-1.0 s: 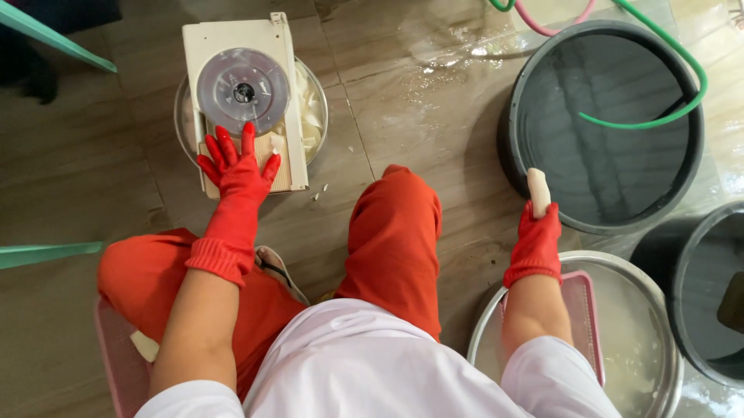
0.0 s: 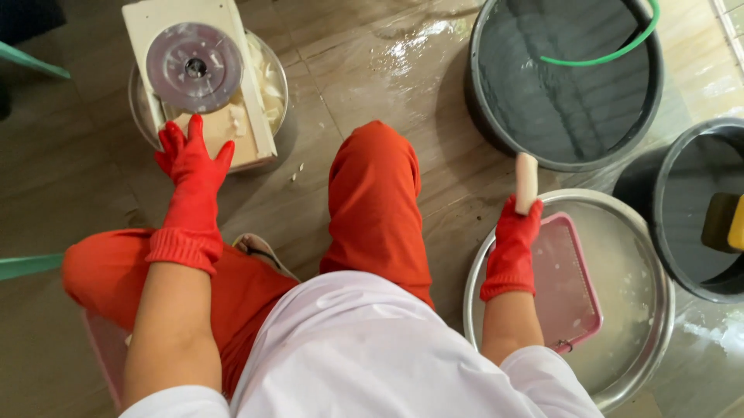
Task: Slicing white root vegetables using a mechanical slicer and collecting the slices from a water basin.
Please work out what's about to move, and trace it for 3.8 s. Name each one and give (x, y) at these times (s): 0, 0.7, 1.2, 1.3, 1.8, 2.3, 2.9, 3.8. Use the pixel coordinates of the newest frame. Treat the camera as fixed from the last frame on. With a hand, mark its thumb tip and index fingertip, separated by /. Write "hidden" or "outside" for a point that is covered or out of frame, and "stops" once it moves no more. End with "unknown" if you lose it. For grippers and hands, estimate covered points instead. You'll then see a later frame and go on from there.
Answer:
peeled white root vegetable piece: (525, 183) (500, 92) (493, 83) (493, 85) (493, 95) (495, 91) (489, 78) (500, 95)
left hand: (231, 142)/(197, 116) (235, 137)/(200, 112) (237, 135)/(201, 111) (237, 135)/(201, 111) (237, 131)/(200, 108) stops
right hand: (542, 202)/(537, 201) (500, 95)/(510, 98) (494, 81)/(500, 99) (492, 75)/(500, 96) (508, 93)/(510, 96) (528, 83)/(514, 96) (491, 78)/(497, 88) (535, 89)/(522, 101)

